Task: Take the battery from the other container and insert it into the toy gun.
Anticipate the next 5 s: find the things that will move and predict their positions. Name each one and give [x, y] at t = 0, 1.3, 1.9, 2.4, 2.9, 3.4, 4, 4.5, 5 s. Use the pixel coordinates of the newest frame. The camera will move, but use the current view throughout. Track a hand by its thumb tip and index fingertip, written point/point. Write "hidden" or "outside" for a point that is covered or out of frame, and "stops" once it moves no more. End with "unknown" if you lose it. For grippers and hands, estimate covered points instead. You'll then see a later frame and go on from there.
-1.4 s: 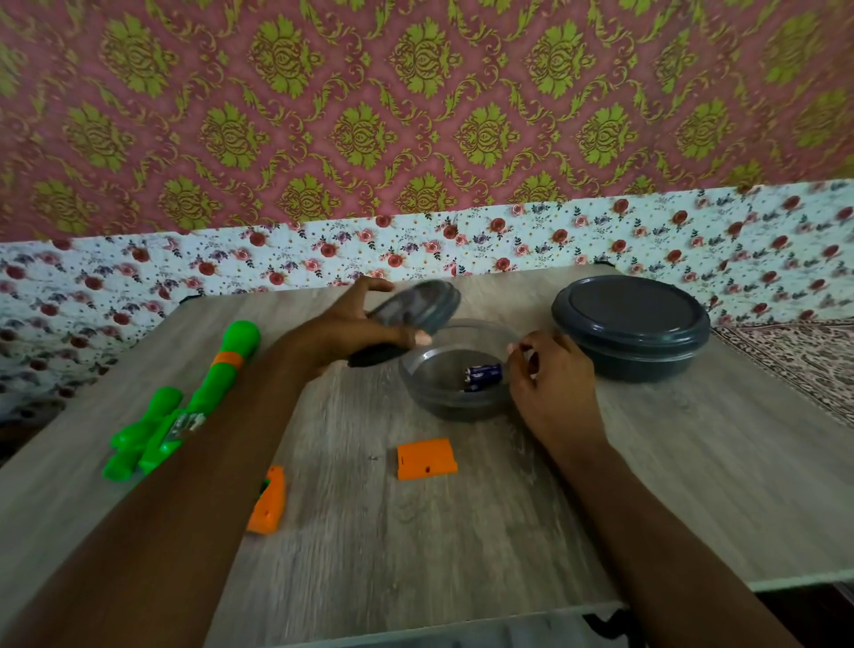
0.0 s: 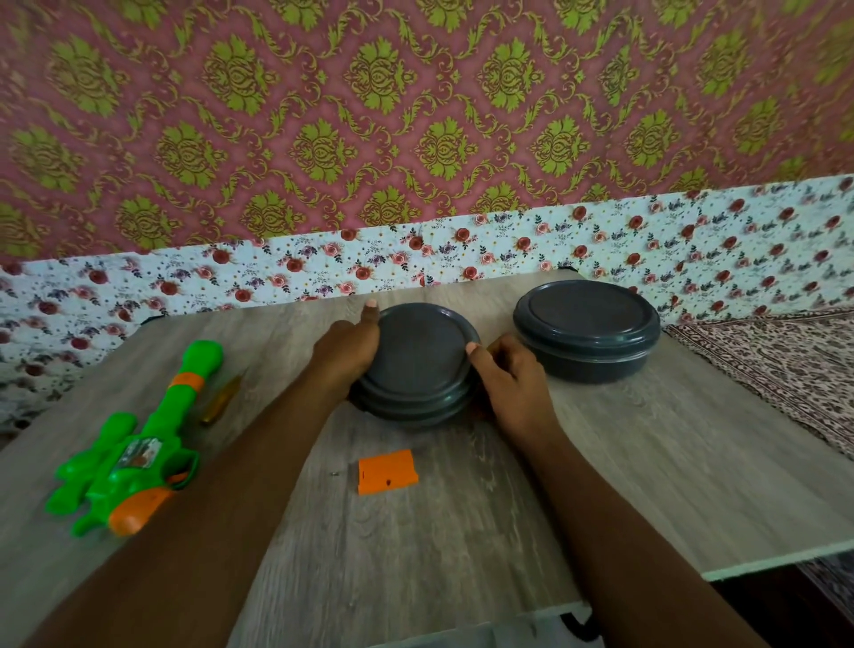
small dark grey lid: [418, 354] [459, 333] [428, 336] [426, 335] [424, 316] [427, 311] [418, 302] stops
small clear plastic container: [418, 412] [457, 403] [430, 379] [436, 376] [434, 353] [437, 343] [428, 334] hidden hidden
large dark grey lid: [587, 314] [587, 314] [587, 314] [587, 314] [587, 314] [587, 313] [566, 306] [406, 333] [341, 320]
large clear plastic container: [587, 362] [587, 362] [587, 362] [587, 362] [587, 362] [575, 354] [537, 346] [385, 378] [325, 369]
left hand: [369, 293]/[357, 329] [429, 305]/[413, 338] [401, 344]/[399, 343] [434, 368]/[396, 355] [427, 350]/[393, 338] [444, 357]/[418, 332] [454, 352]/[445, 345] [318, 342]/[386, 331] [283, 356]/[359, 335]
right hand: [469, 340]/[483, 367] [520, 311]/[489, 337] [464, 350]/[463, 369] [470, 366]/[474, 353] [486, 362]/[484, 340] [563, 368]/[575, 316] [554, 375]/[574, 320] [449, 406]/[463, 361] [385, 382]/[390, 339]

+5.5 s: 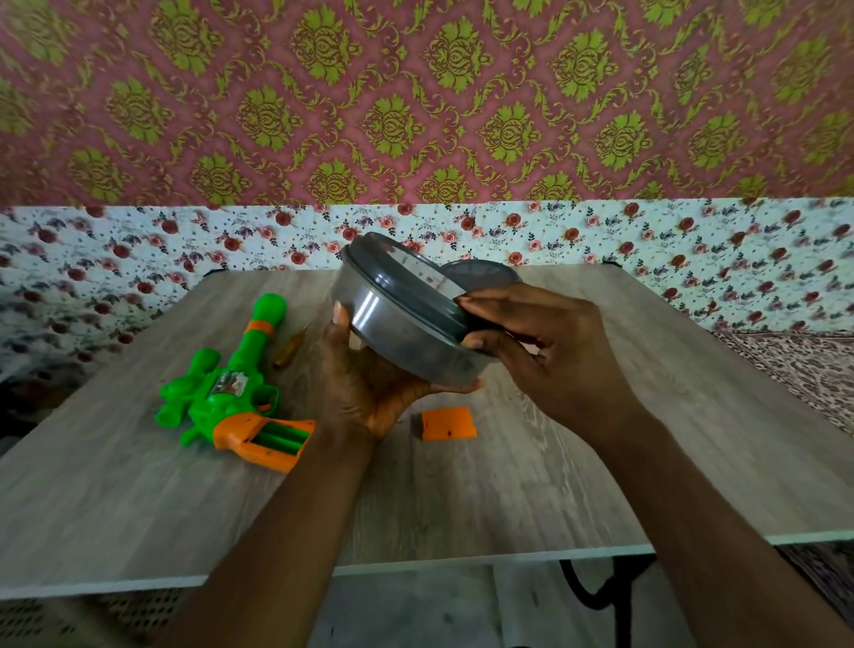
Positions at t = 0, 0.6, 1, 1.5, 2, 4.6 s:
large dark grey lid: [414, 281] [435, 297] [441, 300] [438, 301] [445, 297] [620, 333]
large clear plastic container: [400, 327] [419, 338] [426, 339] [421, 335] [427, 337] [465, 345]
left hand: [365, 307]/[423, 288] [385, 316]/[440, 302] [397, 325]/[440, 309] [389, 320]/[439, 309] [409, 324]/[451, 308] [416, 308]/[461, 326]
right hand: [473, 330]/[468, 295] [475, 354]/[470, 303] [479, 355]/[474, 326] [484, 343]/[479, 320] [457, 321]/[459, 299] [537, 315]/[538, 345]

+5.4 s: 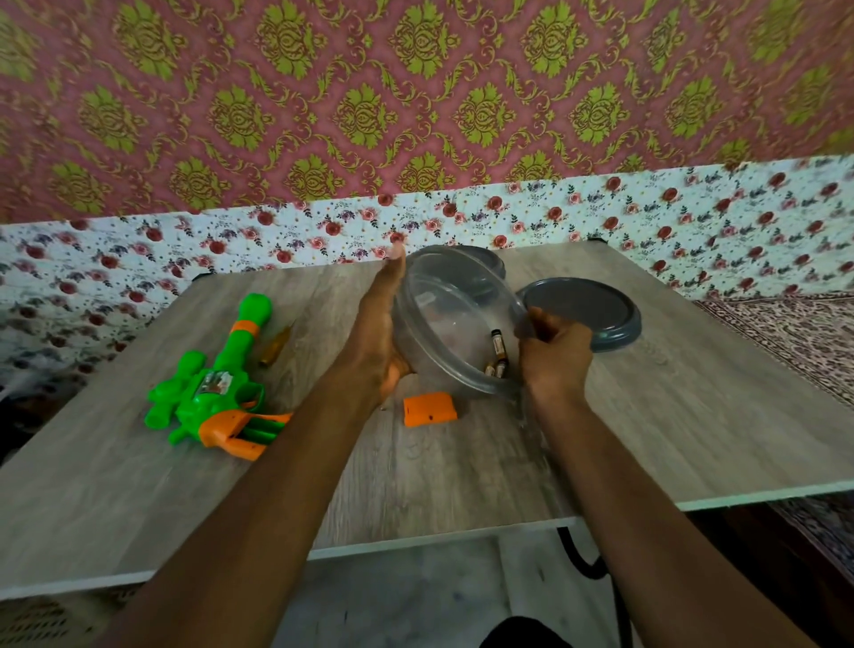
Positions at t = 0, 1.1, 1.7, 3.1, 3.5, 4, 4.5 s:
large clear plastic container: [460, 322] [458, 323] [463, 322] [468, 327] [462, 336] [485, 339] [509, 338]
black and gold battery: [499, 346] hidden hidden hidden [460, 317] [499, 278] [519, 280]
left hand: [411, 254]/[431, 265] [422, 275]/[421, 267] [417, 276]/[424, 275] [414, 285]/[423, 293] [414, 296]/[423, 302] [421, 312]/[413, 320] [448, 307]/[437, 319]
right hand: [523, 331]/[526, 308] [498, 348]/[467, 352] [454, 336]/[436, 353] [445, 332]/[468, 364] [475, 297]/[488, 337] [516, 264]/[508, 300] [535, 269]/[529, 299]

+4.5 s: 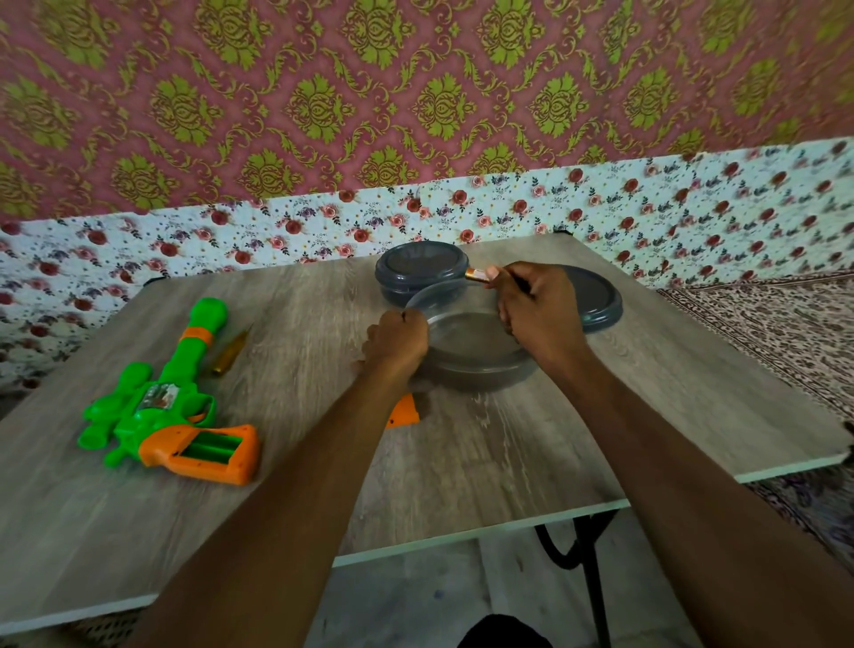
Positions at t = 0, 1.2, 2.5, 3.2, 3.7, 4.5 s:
black and gold battery: [478, 275] [224, 431] [205, 446] [274, 385] [291, 395] [313, 404]
black and gold battery: hidden hidden [262, 439] [280, 393] [309, 400] [300, 393]
green and orange toy gun: [159, 397] [150, 400] [147, 401] [139, 406] [143, 405] [150, 403]
left hand: [408, 305]/[400, 317] [179, 407]/[121, 399] [169, 403]/[140, 384] [153, 394]/[140, 389] [161, 397]/[147, 392] [173, 399]/[143, 388]
right hand: [492, 264]/[488, 294] [236, 415]/[234, 428] [212, 436]/[204, 421] [250, 347]/[233, 391] [298, 397]/[275, 389] [302, 389]/[284, 361]

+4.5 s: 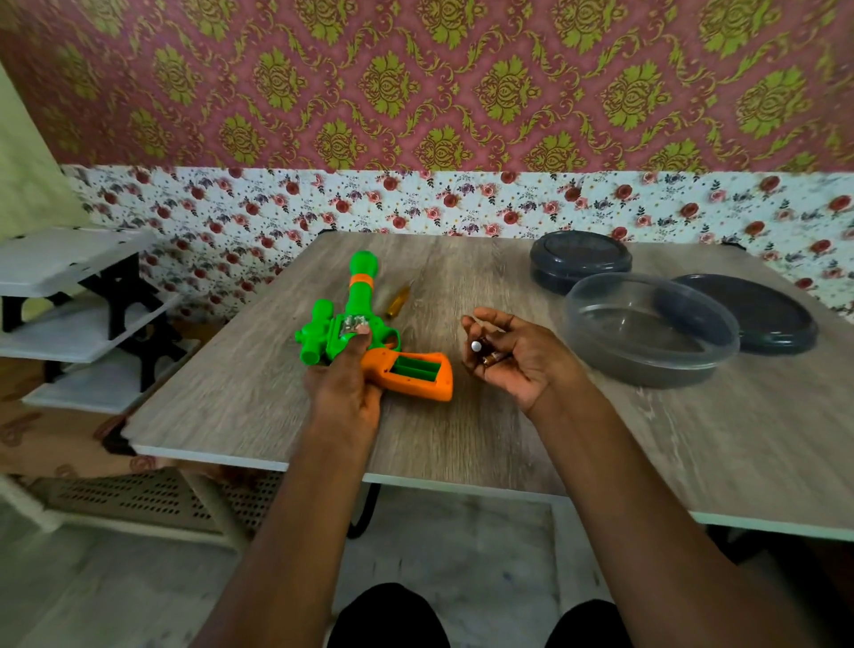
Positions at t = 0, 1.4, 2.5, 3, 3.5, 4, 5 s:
black and gold battery: [488, 358] [467, 341] [425, 377] [421, 377] stops
black and gold battery: [479, 346] [492, 358] [464, 359] [458, 351] [452, 343] [446, 335] [439, 354]
right hand: [478, 344]/[472, 314] [473, 339]/[465, 336] [435, 369]/[446, 374] [417, 368]/[466, 375] [407, 375]/[456, 357] [451, 357]/[426, 334] [438, 361]/[430, 348]

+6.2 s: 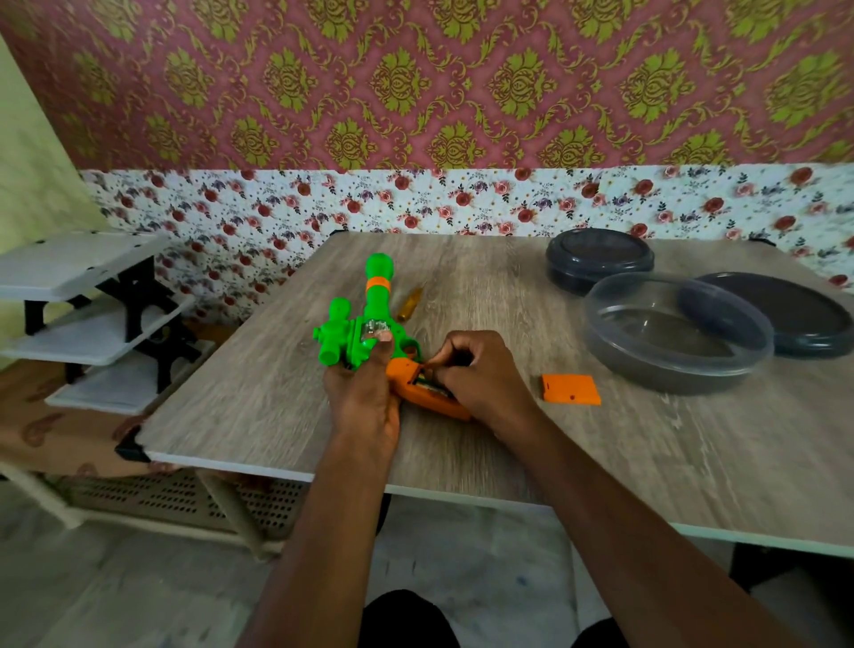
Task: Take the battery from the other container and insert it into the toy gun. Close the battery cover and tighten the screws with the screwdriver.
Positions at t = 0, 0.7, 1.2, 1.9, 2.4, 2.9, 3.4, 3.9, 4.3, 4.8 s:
orange battery cover: [571, 389] [571, 389] [574, 387] [463, 363] [445, 378] [434, 394] [427, 391] [431, 382] [436, 377] [440, 383]
left hand: [393, 334]/[373, 328] [393, 337]/[371, 324] [396, 336]/[374, 322] [392, 339]/[370, 326] [392, 338]/[369, 326] [392, 336]/[373, 326] [391, 337]/[369, 322] [393, 340]/[369, 327] [414, 351]/[376, 329] [418, 354]/[382, 336]
right hand: [433, 372]/[432, 376] [553, 381]/[536, 361] [556, 404]/[549, 356] [440, 378]/[445, 355] [442, 389]/[444, 369] [418, 412]/[419, 377] [420, 406]/[417, 384] [436, 388]/[427, 367] [440, 379]/[427, 357] [527, 380]/[520, 362]

